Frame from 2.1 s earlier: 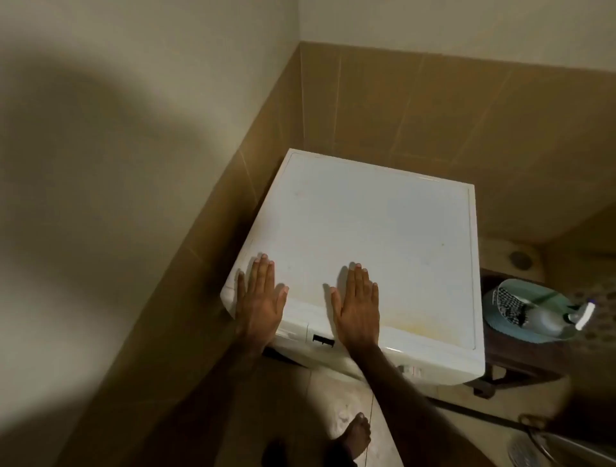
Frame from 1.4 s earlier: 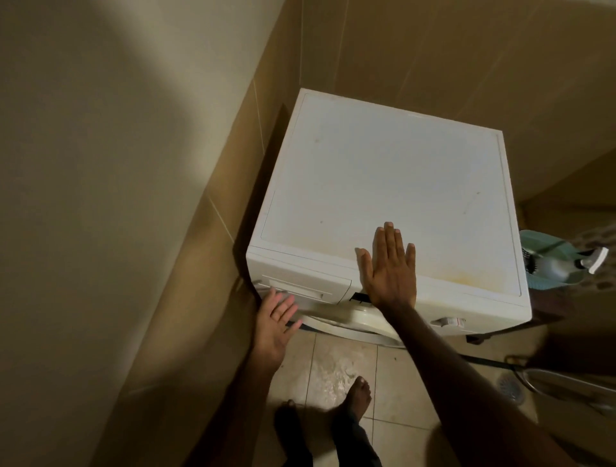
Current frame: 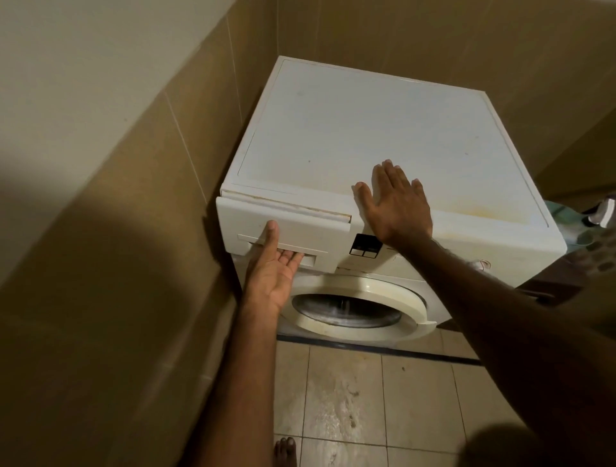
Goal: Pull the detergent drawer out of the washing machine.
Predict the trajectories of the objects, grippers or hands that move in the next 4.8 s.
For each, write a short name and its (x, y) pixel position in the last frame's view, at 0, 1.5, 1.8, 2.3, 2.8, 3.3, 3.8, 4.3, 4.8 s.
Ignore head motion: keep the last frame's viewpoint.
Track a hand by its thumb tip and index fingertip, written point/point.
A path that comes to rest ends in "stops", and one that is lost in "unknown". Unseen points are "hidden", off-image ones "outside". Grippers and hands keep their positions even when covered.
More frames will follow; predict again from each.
white detergent drawer with blue insert: (285, 234) (279, 267) (276, 267) (276, 268) (276, 274) (287, 309) (375, 313) (530, 389) outside
left hand: (277, 229)/(275, 225) (239, 285)/(258, 289) (232, 282)/(255, 286) (245, 271)/(256, 283) (271, 290)/(268, 296) (279, 361)/(276, 354) (413, 375)/(397, 365) outside/(610, 458) outside
right hand: (363, 184)/(380, 173) (291, 255)/(293, 234) (273, 256)/(285, 225) (267, 258)/(285, 225) (267, 264)/(286, 230) (282, 314)/(301, 267) (518, 333)/(512, 293) outside outside

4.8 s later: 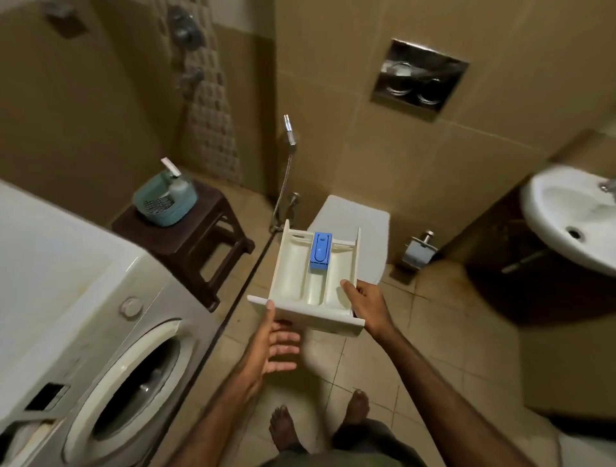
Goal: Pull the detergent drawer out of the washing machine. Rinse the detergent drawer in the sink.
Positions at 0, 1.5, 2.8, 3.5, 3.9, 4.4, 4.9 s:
white detergent drawer with blue insert: (314, 279) (610, 226) outside outside outside outside outside
left hand: (272, 302)/(290, 326) (607, 216)/(584, 223) outside outside outside outside outside
right hand: (347, 282)/(344, 293) outside outside outside outside outside outside

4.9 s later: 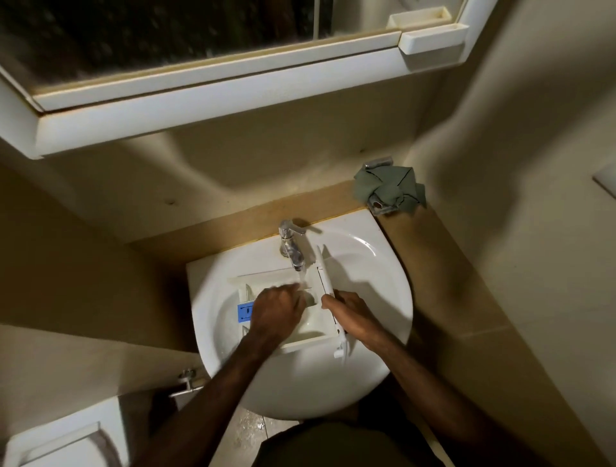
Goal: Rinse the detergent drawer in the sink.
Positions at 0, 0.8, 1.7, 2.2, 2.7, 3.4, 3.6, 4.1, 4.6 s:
white detergent drawer with blue insert: (294, 310) (290, 313) (305, 296) (303, 294) (304, 307) (310, 312) (309, 316) (300, 314) (303, 315)
left hand: (303, 293)/(302, 292) (305, 296)/(308, 284) (300, 285)/(300, 276) (309, 287)/(324, 274) (314, 291)/(321, 283) (286, 284)/(289, 276) (301, 291)/(297, 272) (301, 274)/(295, 279) (303, 273)/(296, 279)
right hand: (324, 301)/(326, 312) (325, 322)/(317, 315) (336, 308)/(335, 290) (330, 311)/(333, 288) (336, 315)/(335, 292) (346, 305)/(347, 311) (343, 303)/(346, 311) (336, 298)/(341, 304) (338, 299)/(338, 302)

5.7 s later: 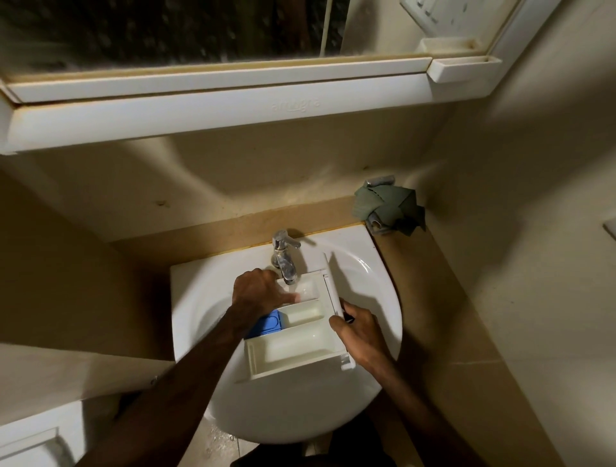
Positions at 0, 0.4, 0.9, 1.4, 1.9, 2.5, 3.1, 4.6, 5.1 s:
white detergent drawer with blue insert: (295, 324) (305, 328) (311, 324) (312, 324) (325, 322) (337, 319) (325, 312) (304, 314) (295, 314)
left hand: (298, 292)/(275, 279) (304, 287)/(287, 298) (299, 285)/(280, 294) (283, 291)/(281, 282) (275, 296)/(276, 292) (283, 290)/(289, 294) (283, 296)/(283, 294) (310, 304)/(310, 298) (314, 301)/(321, 285)
right hand: (332, 322)/(325, 306) (343, 317)/(342, 317) (352, 317)/(348, 320) (351, 315)/(347, 314) (363, 309)/(362, 316) (377, 304)/(381, 319) (367, 318)/(361, 316) (333, 334)/(344, 308) (328, 335)/(338, 310)

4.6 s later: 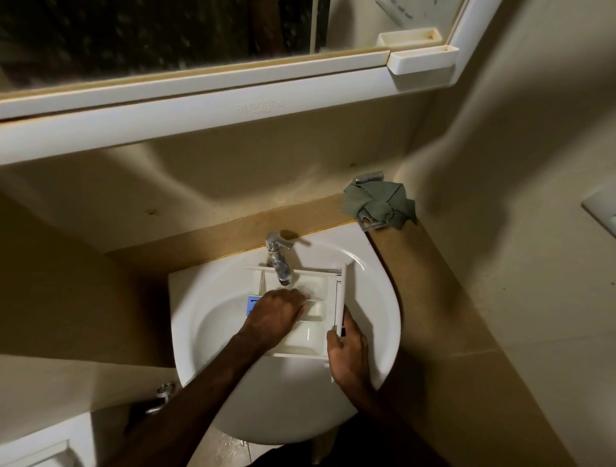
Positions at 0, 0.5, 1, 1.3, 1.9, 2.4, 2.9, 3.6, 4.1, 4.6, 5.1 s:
white detergent drawer with blue insert: (301, 314) (293, 315) (291, 313) (304, 310) (306, 324) (312, 336) (303, 332) (302, 333) stops
left hand: (306, 303)/(307, 297) (310, 300)/(316, 284) (282, 310)/(292, 292) (284, 344)/(291, 323) (248, 308)/(256, 312) (256, 285)/(261, 297) (252, 275)/(257, 295) (296, 339)/(295, 310) (288, 358)/(298, 332) (288, 367)/(297, 354) (291, 363)/(301, 350)
right hand: (330, 332)/(341, 305) (326, 333)/(336, 308) (321, 333)/(332, 309) (335, 327)/(339, 306) (330, 338)/(343, 328) (347, 298)/(356, 308) (332, 306)/(339, 326) (333, 304)/(338, 316) stops

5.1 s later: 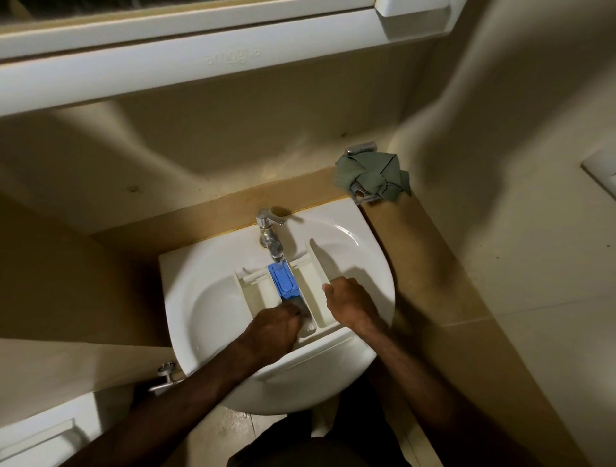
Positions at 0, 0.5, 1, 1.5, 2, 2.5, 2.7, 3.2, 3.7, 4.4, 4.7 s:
left hand: (287, 338)/(297, 325) (320, 320)/(307, 311) (339, 320)/(296, 290) (337, 318)/(299, 289) (338, 313)/(296, 296) (342, 313)/(298, 293) (336, 312)/(298, 294) (339, 316)/(300, 298) (332, 314)/(303, 297) (324, 308)/(299, 291) (320, 316)/(314, 328)
right hand: (328, 281)/(334, 293) (327, 281)/(331, 292) (330, 281)/(332, 297) (328, 281)/(332, 294) (328, 281)/(332, 293) (328, 282)/(332, 296) (328, 282)/(331, 295) (328, 281)/(332, 293) (328, 282)/(332, 297) (319, 283)/(328, 295) (317, 276)/(321, 286)

